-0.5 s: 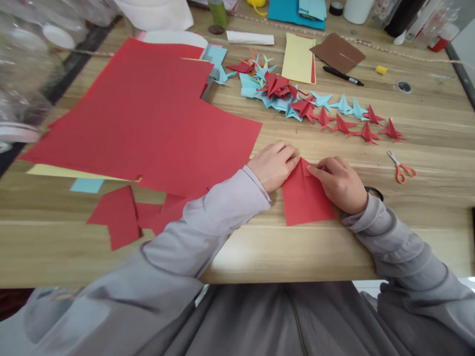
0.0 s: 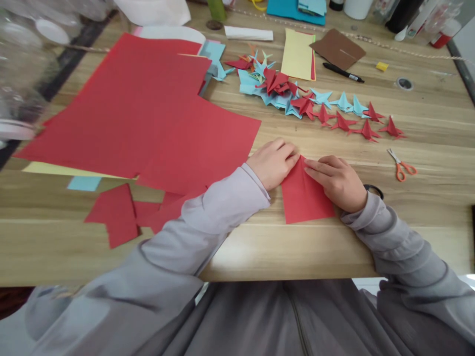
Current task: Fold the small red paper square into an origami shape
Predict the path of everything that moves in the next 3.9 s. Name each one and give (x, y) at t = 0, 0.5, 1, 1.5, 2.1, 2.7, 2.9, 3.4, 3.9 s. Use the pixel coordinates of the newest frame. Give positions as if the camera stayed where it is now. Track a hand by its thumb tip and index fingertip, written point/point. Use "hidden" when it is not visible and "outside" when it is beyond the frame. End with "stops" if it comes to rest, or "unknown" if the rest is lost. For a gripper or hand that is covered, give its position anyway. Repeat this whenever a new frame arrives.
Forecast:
left hand: (299, 161)/(297, 159) (299, 161)/(297, 158) (298, 160)/(296, 158) (299, 161)/(297, 159) (298, 158)/(298, 155) (297, 159)/(299, 156) (296, 159)/(299, 154) (299, 162)/(300, 157) (298, 171)/(306, 163)

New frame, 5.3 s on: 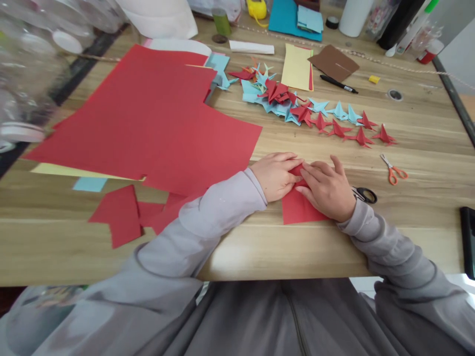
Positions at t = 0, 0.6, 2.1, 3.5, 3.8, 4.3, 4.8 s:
small red paper square: (301, 198) (301, 196) (302, 191) (302, 188) (306, 188) (307, 187) (296, 187)
left hand: (294, 183)/(301, 181) (293, 180)/(302, 179) (301, 172)/(305, 157) (302, 184)/(303, 179) (302, 181)/(303, 177) (302, 179)/(304, 176) (283, 158)/(287, 147)
right hand: (299, 187)/(299, 173) (306, 197)/(314, 193) (306, 194)/(306, 179) (302, 181)/(302, 161) (312, 198)/(312, 178) (316, 177)/(311, 171) (309, 172)/(300, 168)

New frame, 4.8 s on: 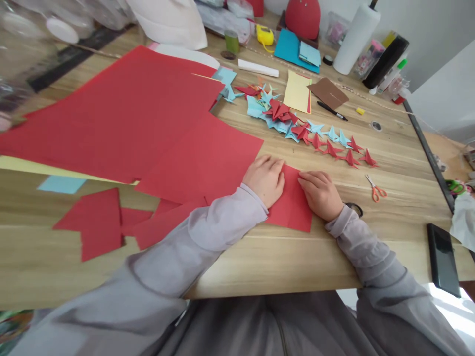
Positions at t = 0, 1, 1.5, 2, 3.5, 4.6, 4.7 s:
left hand: (281, 171)/(285, 161) (287, 185)/(295, 183) (286, 175)/(288, 176) (285, 169)/(289, 169) (292, 185)/(293, 185) stops
right hand: (304, 186)/(295, 181) (302, 184)/(297, 170) stops

